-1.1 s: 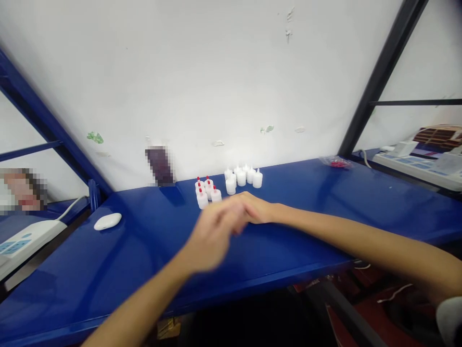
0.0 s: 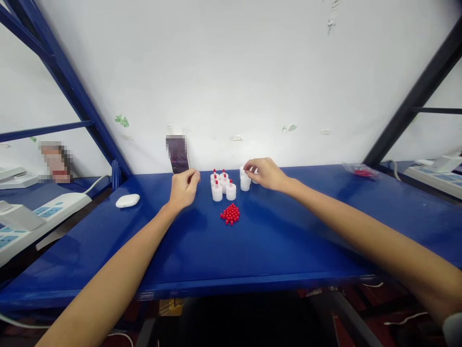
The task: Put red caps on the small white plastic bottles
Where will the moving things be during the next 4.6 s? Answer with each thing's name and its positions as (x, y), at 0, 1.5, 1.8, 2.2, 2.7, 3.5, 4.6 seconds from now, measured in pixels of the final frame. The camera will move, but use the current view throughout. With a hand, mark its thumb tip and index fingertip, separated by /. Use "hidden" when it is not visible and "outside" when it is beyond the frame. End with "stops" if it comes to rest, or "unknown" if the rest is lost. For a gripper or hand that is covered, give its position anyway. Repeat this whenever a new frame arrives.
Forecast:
small white plastic bottle: (245, 182) (227, 187) (217, 207) (219, 223) (218, 229) (208, 211) (215, 211)
left hand: (199, 174)/(199, 185) (226, 196)/(235, 179) (226, 215)/(227, 205) (229, 232)/(228, 218) (226, 238)/(228, 224) (217, 214)/(214, 212) (226, 219)/(221, 215)
right hand: (249, 171)/(244, 173) (245, 190)/(245, 178) (238, 200)/(236, 199) (237, 217)/(242, 223) (238, 228)/(242, 236) (244, 189)/(257, 194) (235, 208)/(235, 207)

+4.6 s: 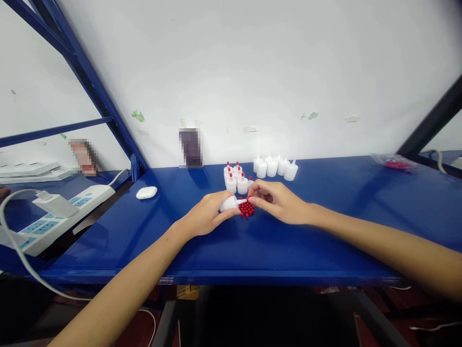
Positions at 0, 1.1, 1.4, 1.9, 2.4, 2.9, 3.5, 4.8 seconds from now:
small white plastic bottle: (230, 203) (225, 204) (227, 208) (227, 206) (227, 203) (230, 209) (237, 210) (228, 208)
white bottle top with red cap: hidden (259, 177) (252, 175) (250, 180) stops
left hand: (241, 212)/(235, 208) (238, 209)/(233, 205) (239, 213)/(234, 207) (235, 213)/(234, 206) (234, 211)/(232, 205) (238, 216)/(233, 213) (244, 218)/(242, 207) (237, 212)/(222, 216)
right hand: (250, 200)/(251, 200) (264, 175)/(278, 184) (252, 171)/(267, 175) (258, 199)/(254, 200) (249, 196)/(247, 197) (245, 205)/(243, 207) (253, 203)/(261, 211) (265, 163)/(262, 162)

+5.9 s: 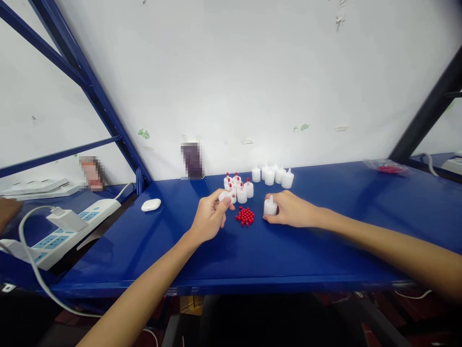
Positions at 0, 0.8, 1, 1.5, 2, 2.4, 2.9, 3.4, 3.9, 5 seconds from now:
small white plastic bottle: (226, 197) (233, 204) (232, 202) (220, 199) (219, 197) (219, 200) (220, 205) (227, 210) (226, 208) (238, 222)
left hand: (230, 196)/(235, 198) (233, 206)/(244, 193) (232, 205)/(242, 195) (218, 193)/(227, 196) (218, 191)/(225, 191) (213, 186)/(222, 191) (229, 200)/(227, 211) (236, 214)/(234, 210) (236, 212)/(232, 208) (248, 235)/(242, 217)
right hand: (267, 217)/(273, 214) (231, 218)/(235, 215) (231, 216)/(234, 213) (217, 215)/(220, 212) (217, 211)/(224, 214) (229, 207)/(233, 208) (259, 217)/(255, 216) (261, 217)/(270, 221) (268, 217)/(277, 219) (253, 226)/(254, 223)

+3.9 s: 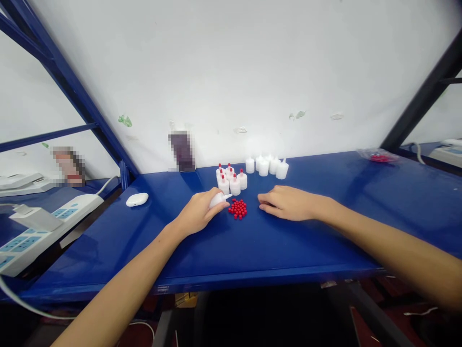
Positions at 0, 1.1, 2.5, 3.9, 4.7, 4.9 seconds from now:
small white plastic bottle: (218, 200) (230, 215) (213, 197) (202, 190) (215, 198) (217, 199)
left hand: (229, 204)/(225, 200) (242, 227)/(235, 210) (218, 202)/(221, 189) (208, 193)/(207, 186) (223, 202)/(220, 199) (224, 205)/(220, 202)
right hand: (263, 208)/(272, 211) (247, 219)/(248, 215) (246, 185)/(260, 190) (220, 209)/(223, 209) (229, 192)/(225, 194) (232, 196)/(227, 196)

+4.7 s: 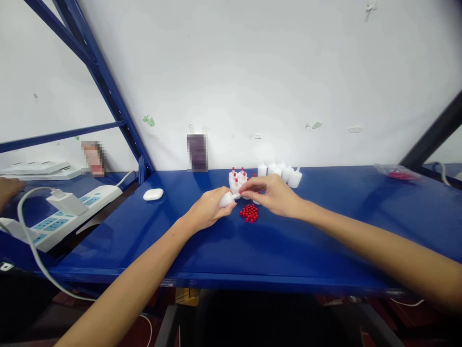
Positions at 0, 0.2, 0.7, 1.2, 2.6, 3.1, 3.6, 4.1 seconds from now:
small white plastic bottle: (227, 200) (229, 201) (240, 207) (228, 194) (236, 206) (237, 211) (241, 215) (232, 206)
left hand: (235, 204)/(232, 201) (236, 207)/(232, 204) (249, 214)/(242, 211) (231, 201)/(234, 189) (244, 215)/(243, 207) (246, 220)/(244, 210) (247, 223)/(248, 210) (238, 212)/(242, 200)
right hand: (243, 195)/(239, 197) (245, 199)/(240, 199) (257, 206)/(261, 215) (267, 184)/(278, 187) (257, 204)/(268, 214) (255, 209)/(256, 216) (255, 212)/(261, 222) (260, 176)/(274, 178)

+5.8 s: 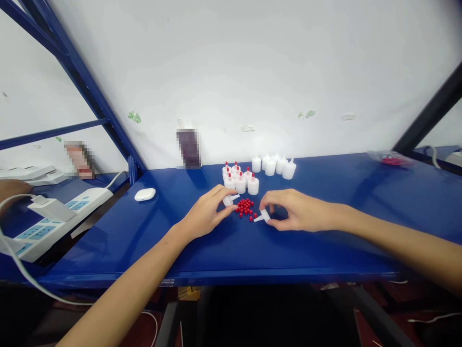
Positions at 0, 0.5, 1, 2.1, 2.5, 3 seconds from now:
small white plastic bottle: (229, 200) (233, 196) (224, 193) (236, 202) (239, 210) (238, 207)
white bottle nozzle top: (263, 216) (242, 192) hidden hidden hidden hidden
left hand: (236, 208)/(238, 195) (243, 207)/(237, 183) (230, 195)/(231, 187) (240, 211)/(244, 196) (243, 218)/(249, 205) (241, 215)/(248, 201)
right hand: (270, 221)/(263, 213) (243, 199)/(252, 202) (257, 216)/(262, 216) (254, 199)/(255, 209) (255, 209)/(262, 218) (251, 204)/(259, 217)

